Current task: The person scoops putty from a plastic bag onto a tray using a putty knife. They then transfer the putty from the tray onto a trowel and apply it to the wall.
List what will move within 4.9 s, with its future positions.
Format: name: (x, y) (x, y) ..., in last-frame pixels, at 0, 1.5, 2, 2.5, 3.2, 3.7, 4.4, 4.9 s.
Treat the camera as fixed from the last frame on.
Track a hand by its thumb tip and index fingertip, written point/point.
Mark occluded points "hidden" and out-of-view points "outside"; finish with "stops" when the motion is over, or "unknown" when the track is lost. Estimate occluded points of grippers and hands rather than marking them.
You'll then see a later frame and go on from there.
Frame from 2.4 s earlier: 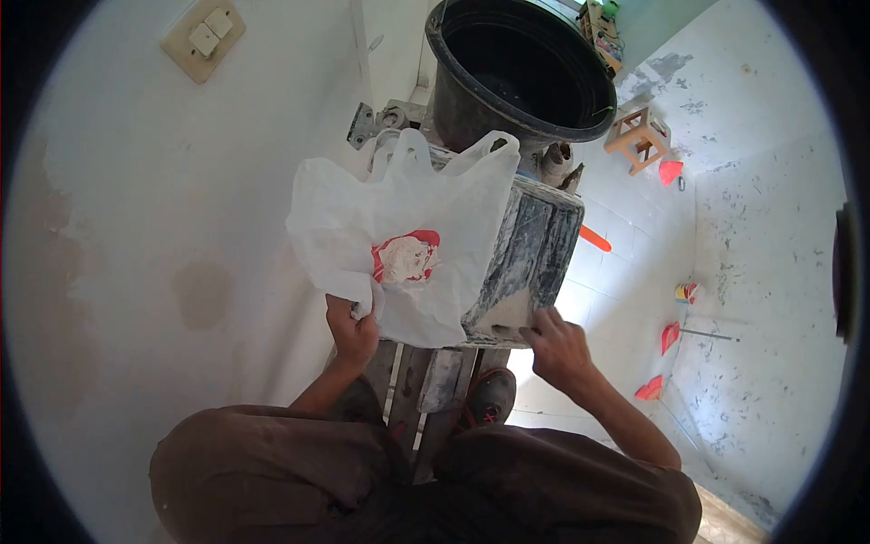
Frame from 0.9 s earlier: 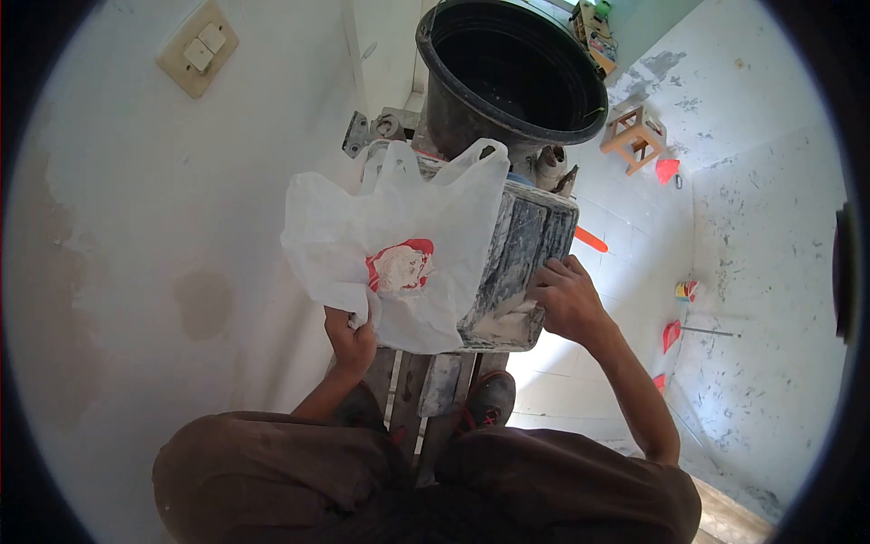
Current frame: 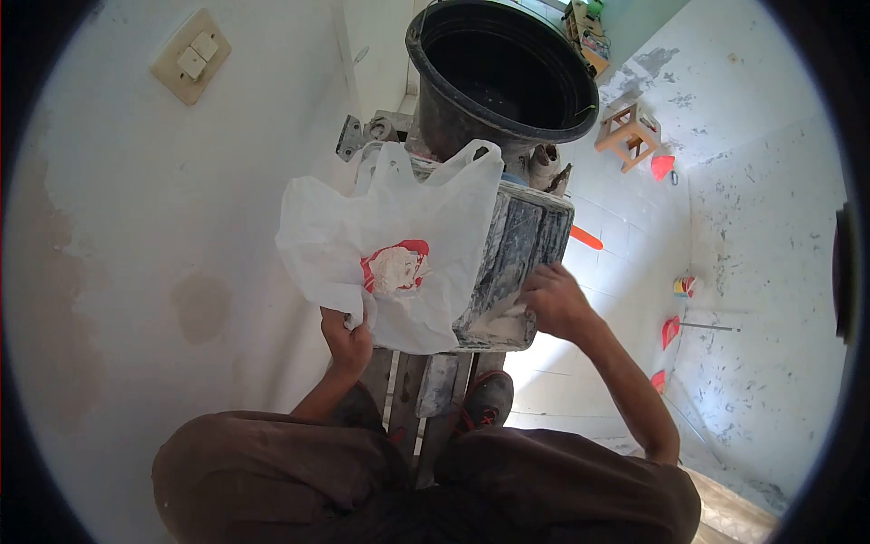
narrow putty knife: (518, 307) (519, 295) (515, 304) (517, 299) (515, 288) (513, 296) (510, 302) (512, 306)
right hand: (534, 309)/(526, 306) (536, 304)/(524, 297) (532, 302)/(520, 298) (535, 299)/(525, 295) (533, 293)/(523, 286) (531, 297)/(521, 289) (528, 304)/(517, 297) (531, 306)/(519, 298)

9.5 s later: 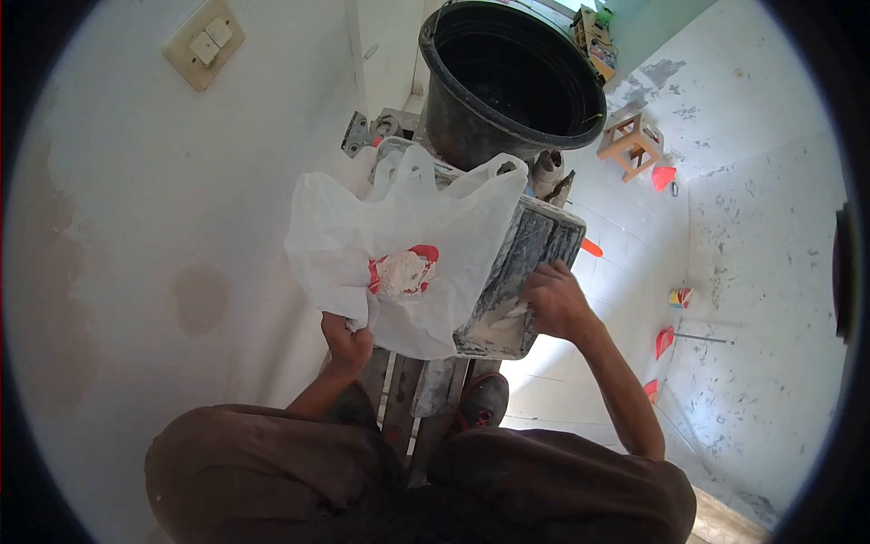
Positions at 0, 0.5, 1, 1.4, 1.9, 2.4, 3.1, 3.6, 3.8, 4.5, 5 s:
narrow putty knife: (519, 309) (529, 292) (516, 311) (523, 300) (529, 323) (507, 362) (506, 346) (547, 374) (544, 370) (524, 353) (519, 355)
right hand: (536, 313)/(525, 302) (545, 299)/(537, 289) (538, 309)/(529, 303) (542, 306)/(533, 299) (549, 335)/(541, 329) (512, 386)/(506, 382) (514, 368)/(515, 366) (564, 392)/(558, 388) (569, 378)/(564, 373) (540, 359)/(539, 359) (536, 362)/(537, 365)

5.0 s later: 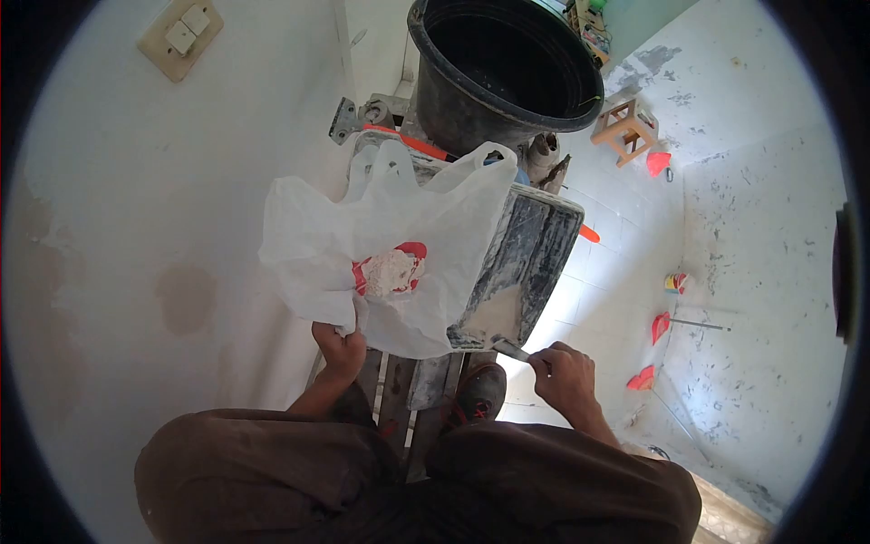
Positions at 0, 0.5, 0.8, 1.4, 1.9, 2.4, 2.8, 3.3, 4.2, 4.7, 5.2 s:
narrow putty knife: (517, 352) (501, 347) (504, 344) (501, 343) (498, 341) (535, 284) (519, 280) (507, 290) (525, 276) (521, 286) (529, 297)
left hand: (349, 308)/(349, 295) (352, 308)/(348, 296) (355, 304)/(347, 292) (353, 306)/(344, 292) (354, 304)/(343, 288) (353, 301)/(343, 284) (352, 302)/(343, 284) (351, 302)/(341, 284) (352, 303)/(346, 291) (351, 299)/(347, 290) (354, 284)/(349, 273)
right hand: (535, 360)/(535, 362) (521, 362)/(521, 365) (521, 353)/(524, 357) (512, 355)/(524, 360) (515, 353)/(518, 354) (561, 286)/(551, 279) (543, 275)/(534, 273) (528, 285)/(523, 282) (548, 278)/(538, 273) (550, 284)/(535, 282) (559, 293)/(546, 291)

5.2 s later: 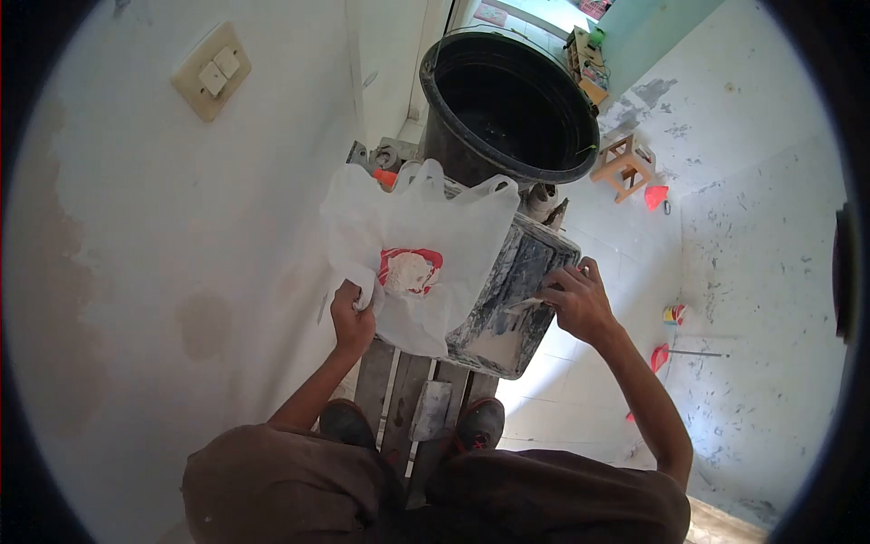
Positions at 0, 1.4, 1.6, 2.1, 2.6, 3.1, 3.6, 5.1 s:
narrow putty knife: (529, 303) (510, 327) (507, 332) (503, 335) (506, 346) (571, 334) (554, 359) (534, 393)
flat rectangular metal trowel: (431, 411) (431, 411) (431, 411) (431, 413) (427, 387) (466, 352) (493, 361) (458, 374)
left hand: (371, 289)/(367, 279) (366, 327)/(338, 304) (422, 410)/(410, 384) (434, 420)/(418, 394) (433, 388)/(423, 369) (476, 344)/(457, 314) (495, 358)/(464, 332) (449, 388)/(437, 329)
right hand: (556, 300)/(544, 298) (525, 317)/(516, 318) (522, 326)/(514, 325) (518, 335)/(507, 329) (522, 333)/(510, 327) (591, 323)/(587, 318) (562, 369)/(577, 362) (553, 395)/(533, 398)

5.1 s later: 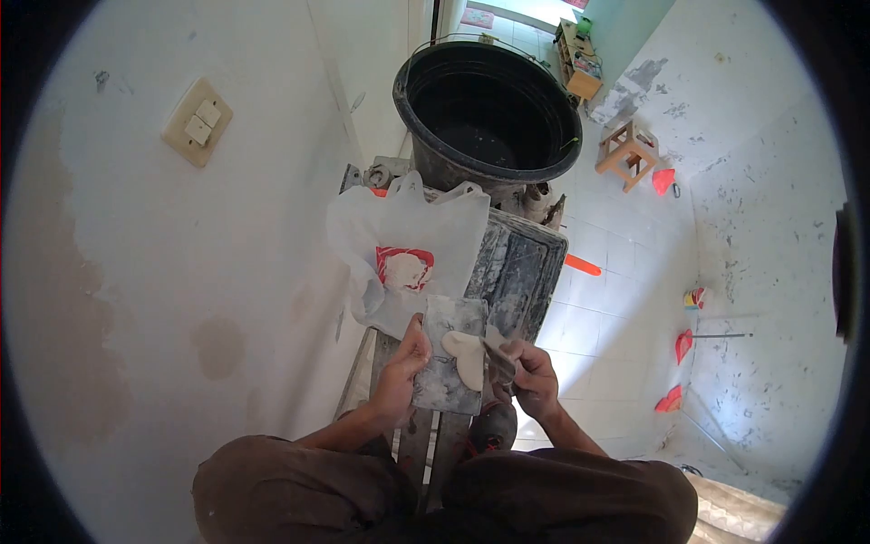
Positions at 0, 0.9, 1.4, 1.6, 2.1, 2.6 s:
narrow putty knife: (503, 362) (486, 371) (544, 309) (532, 290) (530, 287) (543, 339)
flat rectangular metal trowel: (450, 355) (447, 356) (386, 322) (340, 300) (258, 263) (232, 205)
left hand: (428, 357)/(422, 314) (422, 355)/(414, 316) (353, 314)/(365, 278) (290, 280)/(322, 260) (208, 249)/(244, 229) (173, 191)/(218, 174)
right hand: (518, 362)/(502, 366) (499, 378)/(491, 369) (559, 330)/(560, 309) (551, 305)/(545, 285) (546, 309)/(545, 283) (557, 265)/(558, 232)

